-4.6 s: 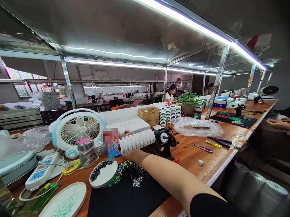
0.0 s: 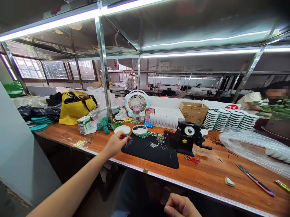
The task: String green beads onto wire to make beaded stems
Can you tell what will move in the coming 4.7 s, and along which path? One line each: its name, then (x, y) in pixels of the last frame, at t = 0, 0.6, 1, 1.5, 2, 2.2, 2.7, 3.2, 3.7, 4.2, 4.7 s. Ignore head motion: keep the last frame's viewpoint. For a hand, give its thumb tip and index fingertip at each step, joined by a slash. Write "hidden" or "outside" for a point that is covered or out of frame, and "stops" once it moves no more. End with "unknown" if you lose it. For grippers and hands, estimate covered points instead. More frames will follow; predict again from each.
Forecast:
bunch of wires with green beads: (127, 140) (158, 185) (159, 185) (163, 190) (159, 186) (159, 186) (159, 185) (160, 188) (158, 190) (163, 193) (154, 185)
short thin dark wire: hidden (169, 177) (169, 190) (165, 190) (167, 196) (166, 198) (167, 196) (165, 194) hidden hidden hidden
left hand: (130, 139)/(128, 140) (162, 184)/(163, 189) (163, 187)/(160, 189) (169, 194)/(166, 200) (164, 189)/(161, 196) (163, 190)/(160, 197) (164, 190)/(159, 197) (165, 191)/(161, 197) (163, 189)/(159, 190) (169, 199)/(168, 206) (160, 188)/(157, 192)
right hand: (164, 201)/(170, 210) (172, 179)/(169, 185) (169, 194)/(165, 199) (166, 187)/(166, 196) (171, 198)/(170, 210) (172, 200)/(170, 209) (172, 198)/(171, 209) (168, 194)/(167, 206) (165, 215)/outside (166, 191)/(167, 199) (174, 207)/(174, 210)

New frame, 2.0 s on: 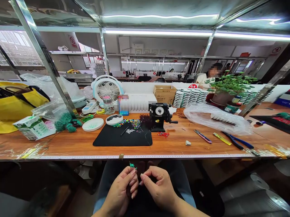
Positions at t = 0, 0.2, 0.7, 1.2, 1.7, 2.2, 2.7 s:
bunch of wires with green beads: (133, 168) (132, 168) (132, 168) (134, 169) (132, 172) (136, 173) (127, 170)
left hand: (137, 170)/(135, 176) (136, 170)/(134, 177) (136, 171)/(133, 177) (138, 171)/(135, 177) (136, 170)/(134, 171) (141, 176)/(141, 181) (133, 170)/(131, 174)
right hand: (143, 174)/(142, 184) (144, 176)/(143, 183) (144, 174)/(143, 183) (141, 172)/(141, 182) (139, 189)/(140, 195) (138, 170)/(140, 177) (143, 181)/(144, 183)

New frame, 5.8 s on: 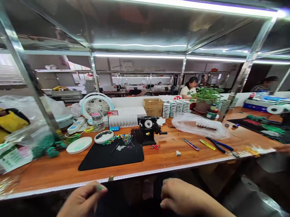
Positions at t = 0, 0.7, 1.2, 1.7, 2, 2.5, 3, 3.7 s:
bunch of wires with green beads: (99, 189) (105, 145) (106, 141) (100, 140) (120, 173) (124, 189) (119, 192) (122, 194)
left hand: (118, 197)/(112, 205) (106, 146)/(105, 147) (109, 143)/(107, 143) (106, 142)/(104, 144) (126, 175)/(123, 180) (130, 191)/(127, 201) (126, 192)/(126, 200) (129, 193)/(128, 201)
right hand: (160, 212)/(156, 205) outside outside unknown

